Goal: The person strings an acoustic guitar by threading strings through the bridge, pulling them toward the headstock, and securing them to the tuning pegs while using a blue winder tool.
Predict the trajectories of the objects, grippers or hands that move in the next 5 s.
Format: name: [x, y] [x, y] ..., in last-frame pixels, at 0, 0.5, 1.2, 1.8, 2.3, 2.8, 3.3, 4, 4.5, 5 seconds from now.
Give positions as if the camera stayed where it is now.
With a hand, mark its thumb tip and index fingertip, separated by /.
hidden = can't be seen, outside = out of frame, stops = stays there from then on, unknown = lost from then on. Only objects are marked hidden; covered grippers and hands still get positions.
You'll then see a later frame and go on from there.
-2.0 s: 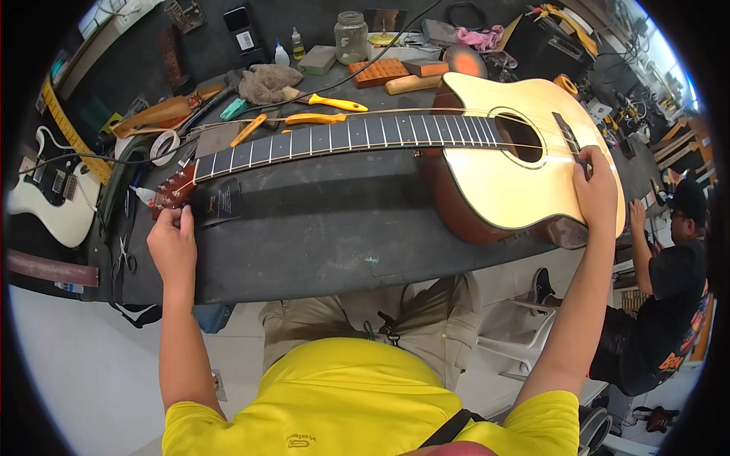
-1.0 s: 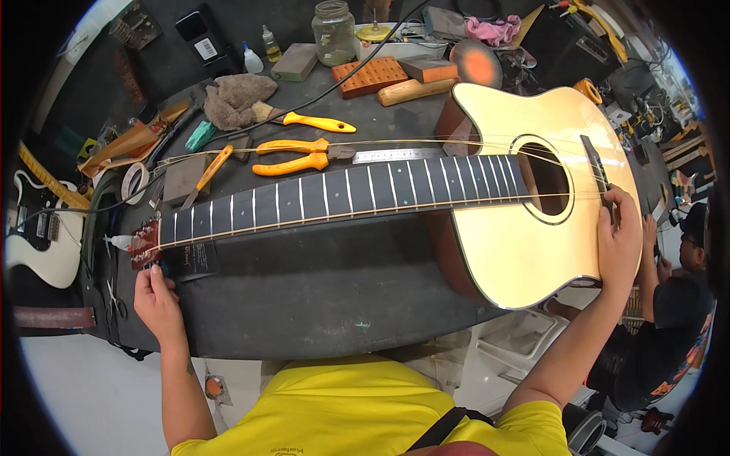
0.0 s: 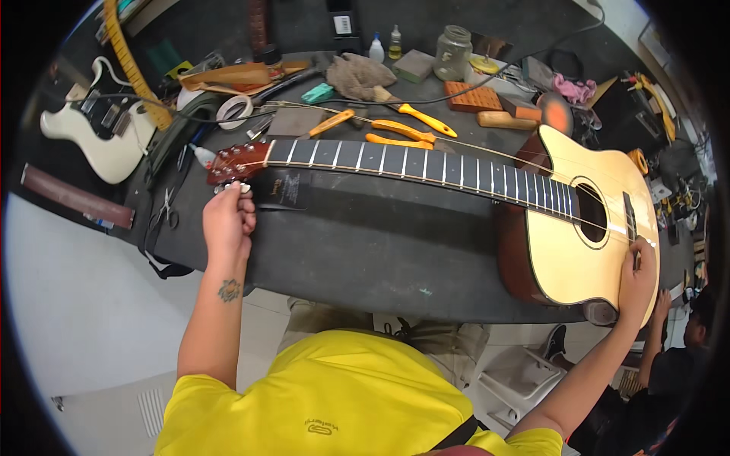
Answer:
acoustic guitar: [547, 205] [547, 205] [547, 205] [547, 205] [547, 205] [549, 212] [546, 266] [543, 272] [540, 274] [536, 275]
left hand: [234, 181]/[246, 192] [242, 176]/[252, 187] [252, 185]/[244, 187] [250, 182]/[241, 191] [250, 179]/[240, 188] [250, 180]/[241, 191] [208, 221]/[200, 232] [219, 266]/[213, 275] [229, 199]/[225, 185] [174, 179]/[174, 174]
right hand: [632, 256]/[634, 247] [633, 245]/[636, 226] [633, 242]/[635, 232] [630, 244]/[633, 232] [631, 244]/[635, 239] [530, 291]/[567, 227] [530, 345]/[571, 281] [511, 378]/[564, 316] [525, 378]/[571, 329] [526, 367]/[562, 326]

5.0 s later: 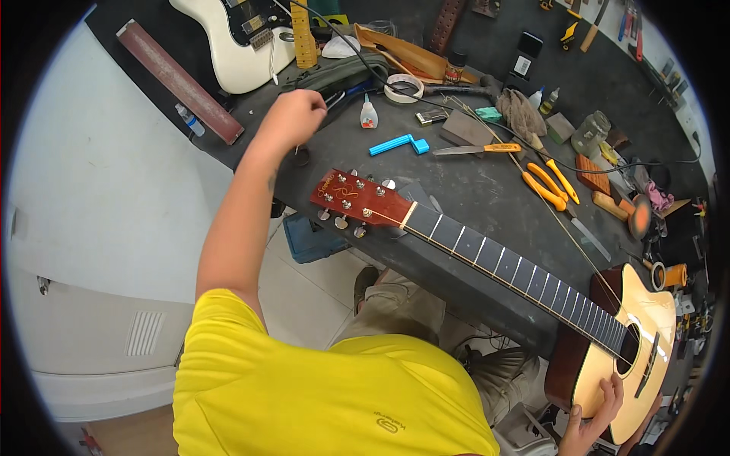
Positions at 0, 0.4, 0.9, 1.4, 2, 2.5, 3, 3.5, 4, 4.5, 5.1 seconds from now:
thin flat metal strip: hidden hidden hidden hidden [412, 99] [612, 351] [623, 364] [611, 391] [619, 346] [614, 331] [612, 333]
left hand: [324, 115]/[322, 111] [335, 92]/[338, 78] [380, 81]/[381, 79] [391, 92]/[385, 84] [362, 82]/[375, 82] [618, 315]/[622, 314] [632, 325]/[635, 325] [605, 373]/[613, 381] [612, 306]/[617, 318] stops

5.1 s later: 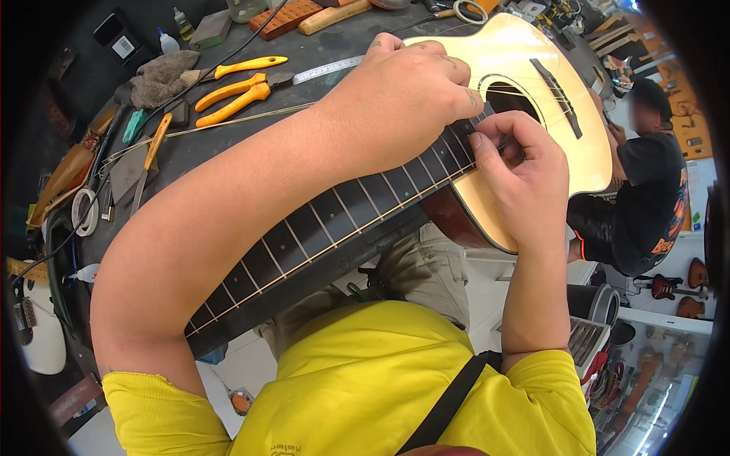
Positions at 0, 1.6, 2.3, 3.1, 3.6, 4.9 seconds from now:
thin flat metal strip: [471, 127] [471, 124] [469, 124] [443, 101] [457, 122] [443, 145]
left hand: [430, 103]/[459, 107] [430, 102]/[458, 104] [438, 105]/[457, 105] [416, 86]/[437, 85] [418, 96]/[437, 94] [399, 123]/[426, 123]
right hand: [476, 143]/[482, 136] [476, 141]/[483, 136] [476, 141]/[484, 135] [485, 135]/[487, 131] [481, 142]/[483, 138] [449, 161]/[457, 154]

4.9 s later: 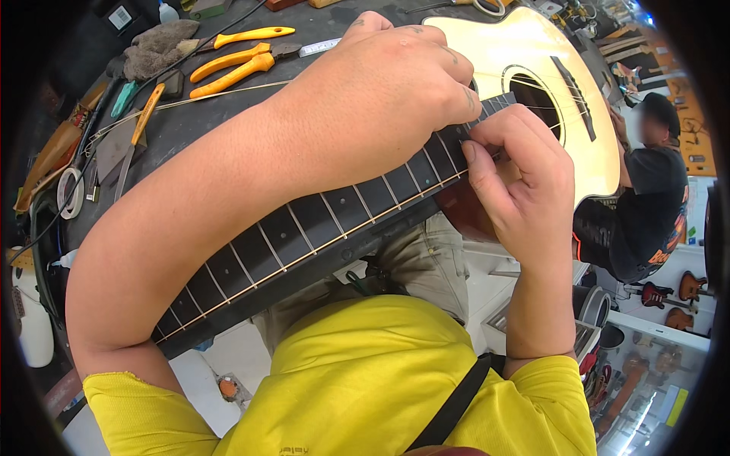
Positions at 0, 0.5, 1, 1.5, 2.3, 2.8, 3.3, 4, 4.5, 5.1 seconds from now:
left hand: [419, 103]/[448, 107] [419, 102]/[449, 107] [418, 107]/[449, 111] [421, 107]/[449, 110] [418, 107]/[446, 109] [438, 100]/[465, 103] [440, 97]/[464, 99] [429, 95]/[461, 97] stops
right hand: [469, 150]/[481, 143] [471, 151]/[481, 144] [470, 157]/[480, 150] [473, 157]/[484, 150] [472, 156]/[483, 149] [482, 141]/[495, 139] [481, 140]/[495, 140] [482, 140]/[493, 135] stops

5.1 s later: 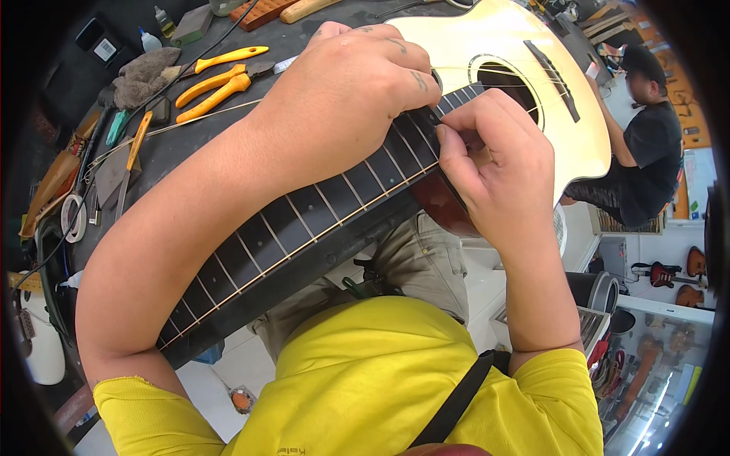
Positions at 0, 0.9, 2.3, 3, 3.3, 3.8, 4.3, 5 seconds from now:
thin flat metal strip: [435, 115] hidden [165, 215] stops
bunch of loose guitar strings: [228, 108] [228, 108] [228, 108] [228, 108] [252, 107] [257, 52] [259, 67] [290, 30]
left hand: [389, 93]/[421, 94] [173, 42]/[192, 20] [244, 320]/[224, 293] [274, 317]/[278, 313] [279, 305]/[280, 299] [273, 329]/[272, 325] [147, 151]/[144, 144] [151, 127]/[148, 86]
right hand: [447, 137]/[457, 129] [437, 138]/[441, 122] [543, 113]/[544, 103] [552, 77]/[551, 71] [537, 66]/[541, 61] [297, 25]/[303, 17] [314, 27]/[319, 21] [575, 49]/[575, 48]

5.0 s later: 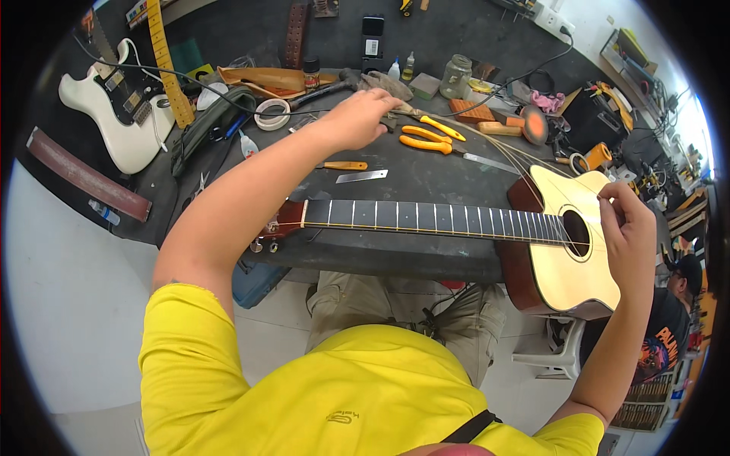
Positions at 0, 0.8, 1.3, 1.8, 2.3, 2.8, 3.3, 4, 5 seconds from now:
bunch of loose guitar strings: [490, 141] [496, 174] [478, 172] [452, 188] [467, 310] [464, 325] [477, 289] [470, 299] [392, 293]
left hand: [385, 126]/[399, 103] [416, 98]/[416, 95] [379, 73]/[386, 68] [309, 176]/[314, 171] [374, 284]/[386, 279] [335, 313]/[346, 295] [413, 318]/[423, 290] [417, 314]/[427, 307] [299, 321]/[305, 307]
right hand: [606, 201]/[607, 201] [581, 241]/[582, 238] [570, 224]/[571, 223] [546, 245]/[547, 242] [588, 314]/[586, 309] [544, 336]/[541, 323] [506, 331]/[505, 319] [474, 319]/[473, 311] [405, 296]/[406, 293]

